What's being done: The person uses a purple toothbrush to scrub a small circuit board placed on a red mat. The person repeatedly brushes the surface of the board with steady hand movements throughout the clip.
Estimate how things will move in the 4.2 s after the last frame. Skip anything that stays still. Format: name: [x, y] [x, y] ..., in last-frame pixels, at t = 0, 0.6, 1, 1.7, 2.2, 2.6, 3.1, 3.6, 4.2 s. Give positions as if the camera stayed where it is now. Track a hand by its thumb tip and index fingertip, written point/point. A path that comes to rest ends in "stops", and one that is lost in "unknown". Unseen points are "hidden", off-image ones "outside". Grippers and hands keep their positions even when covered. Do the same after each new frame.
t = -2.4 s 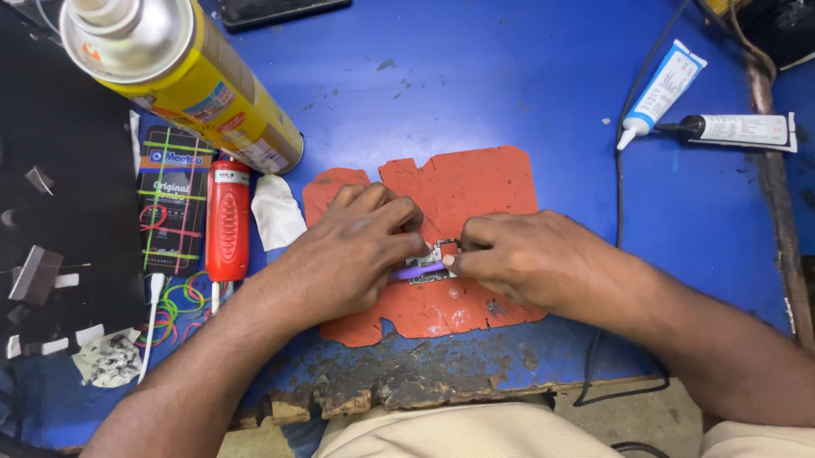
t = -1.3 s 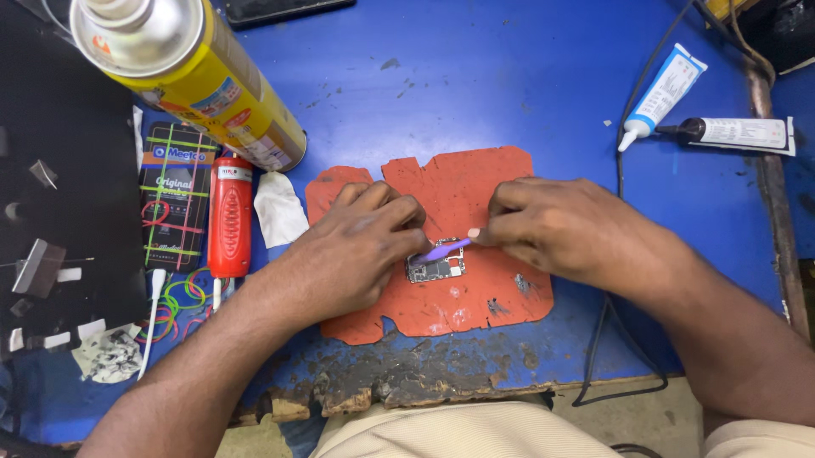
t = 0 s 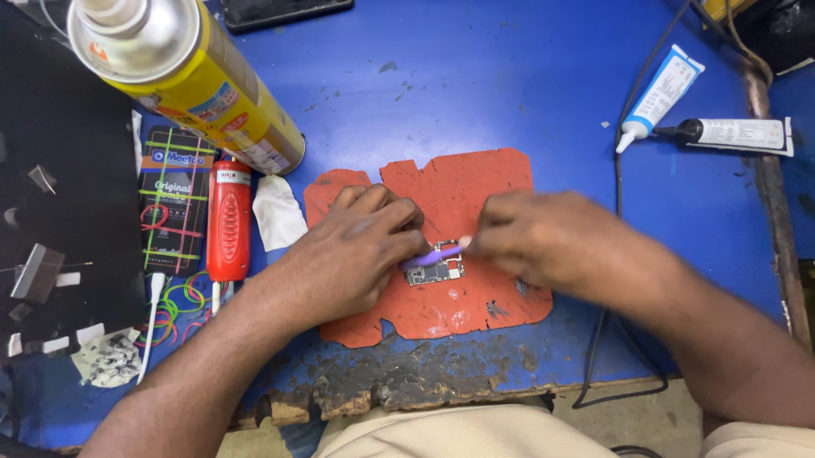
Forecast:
purple toothbrush: [444, 253] [447, 257] [432, 266] [458, 241] [436, 259] [456, 241] [434, 261] [454, 245] [457, 253]

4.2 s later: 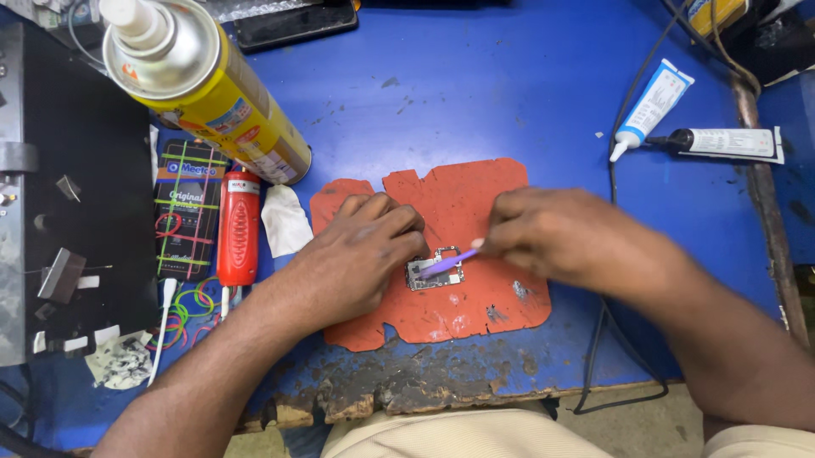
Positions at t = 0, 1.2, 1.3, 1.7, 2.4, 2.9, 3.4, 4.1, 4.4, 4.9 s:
purple toothbrush: [457, 260] [459, 259] [440, 273] [453, 263] [463, 259] [452, 272] [453, 268] [445, 272] [440, 271] [446, 263]
right hand: [509, 265]/[480, 254] [505, 267]/[484, 258] [520, 271]/[484, 262] [509, 271]/[481, 262] [505, 266]/[487, 255] [508, 275]/[469, 262] [516, 273]/[488, 260] [518, 273]/[476, 259] [520, 284]/[484, 266] [521, 275]/[485, 263]

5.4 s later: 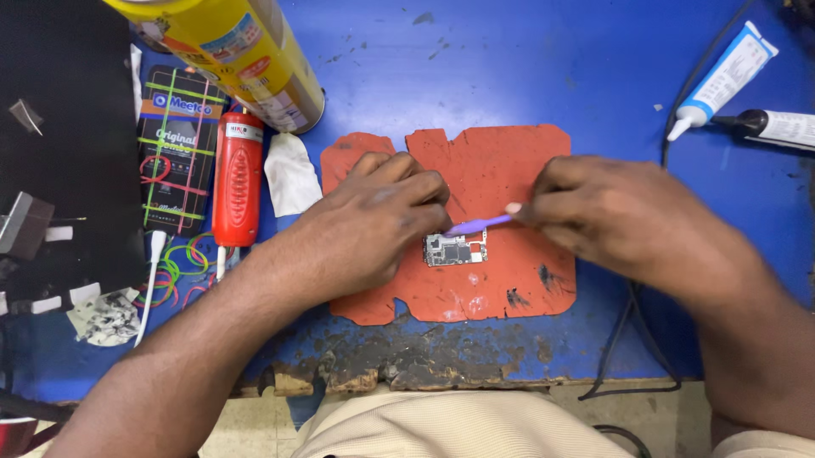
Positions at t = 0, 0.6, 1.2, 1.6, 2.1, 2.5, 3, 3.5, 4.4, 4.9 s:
purple toothbrush: [488, 223] [484, 223] [483, 224] [451, 242] [485, 223] [457, 234] [482, 224] [463, 242] [467, 248] [457, 237]
right hand: [529, 240]/[512, 227] [528, 241]/[509, 228] [522, 239]/[504, 230] [524, 250]/[504, 241] [524, 236]/[509, 227] [537, 244]/[499, 236] [525, 238]/[504, 227] [546, 261]/[502, 242] [542, 255]/[491, 240] [545, 256]/[506, 237]

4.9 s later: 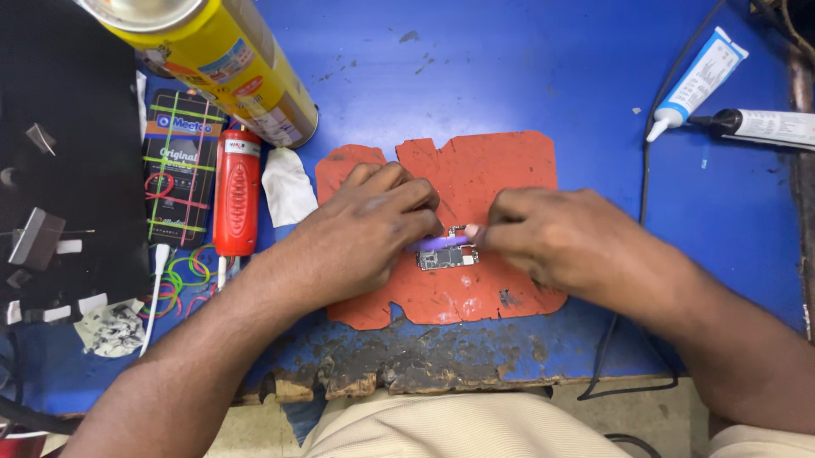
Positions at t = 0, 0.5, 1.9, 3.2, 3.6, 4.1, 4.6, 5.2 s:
purple toothbrush: [450, 242] [467, 241] [457, 233] [473, 228] [465, 230] [458, 241] [452, 238] [459, 237]
right hand: [535, 257]/[497, 240] [520, 249]/[495, 241] [514, 247]/[485, 235] [515, 245]/[491, 233] [516, 250]/[492, 234] [520, 244]/[481, 236] [542, 252]/[495, 230] [523, 246]/[489, 231]

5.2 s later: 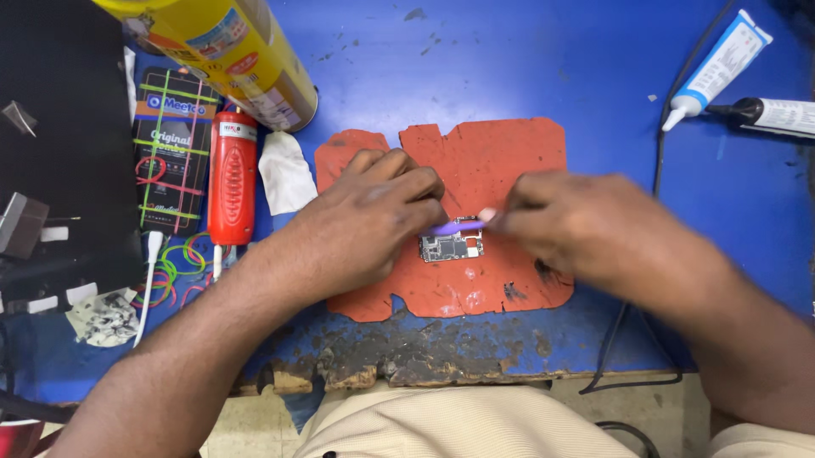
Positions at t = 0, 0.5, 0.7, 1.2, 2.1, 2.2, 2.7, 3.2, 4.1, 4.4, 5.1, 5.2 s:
purple toothbrush: [465, 226] [485, 216] [457, 237] [464, 227] [459, 231] [455, 237] [451, 238] [477, 219] [470, 223] [467, 226] [457, 234] [480, 224]
right hand: [532, 238]/[496, 221] [531, 229]/[505, 210] [538, 250]/[508, 237] [527, 240]/[506, 226] [531, 243]/[512, 231] [530, 248]/[509, 236] [533, 254]/[501, 237] [530, 239]/[510, 221] [534, 244]/[502, 223] [527, 244]/[505, 228] [539, 252]/[504, 233] [531, 243]/[509, 222]

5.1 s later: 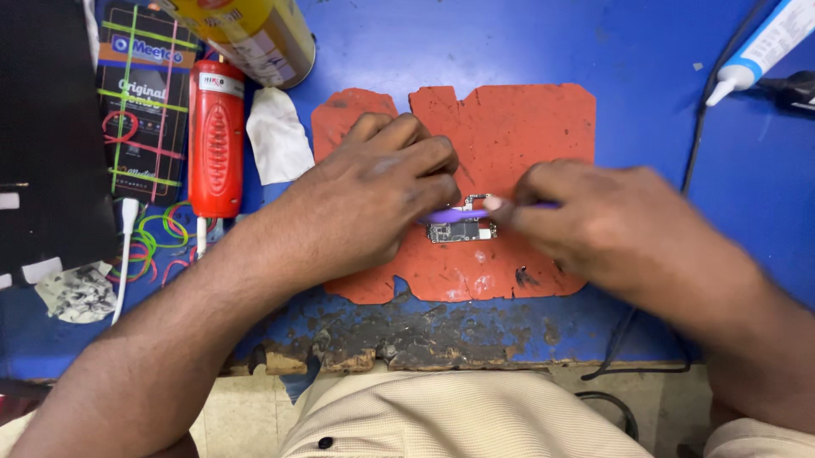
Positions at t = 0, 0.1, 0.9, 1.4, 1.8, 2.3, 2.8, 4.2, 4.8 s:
purple toothbrush: [467, 215] [493, 205] [470, 219] [464, 218] [483, 219] [461, 224] [490, 200] stops
right hand: [556, 239]/[520, 216] [549, 228]/[526, 204] [559, 237]/[513, 212] [552, 240]/[517, 222] [552, 237]/[521, 221] [559, 244]/[528, 226] [546, 223]/[528, 201] [554, 232]/[522, 204] [561, 232]/[537, 215]

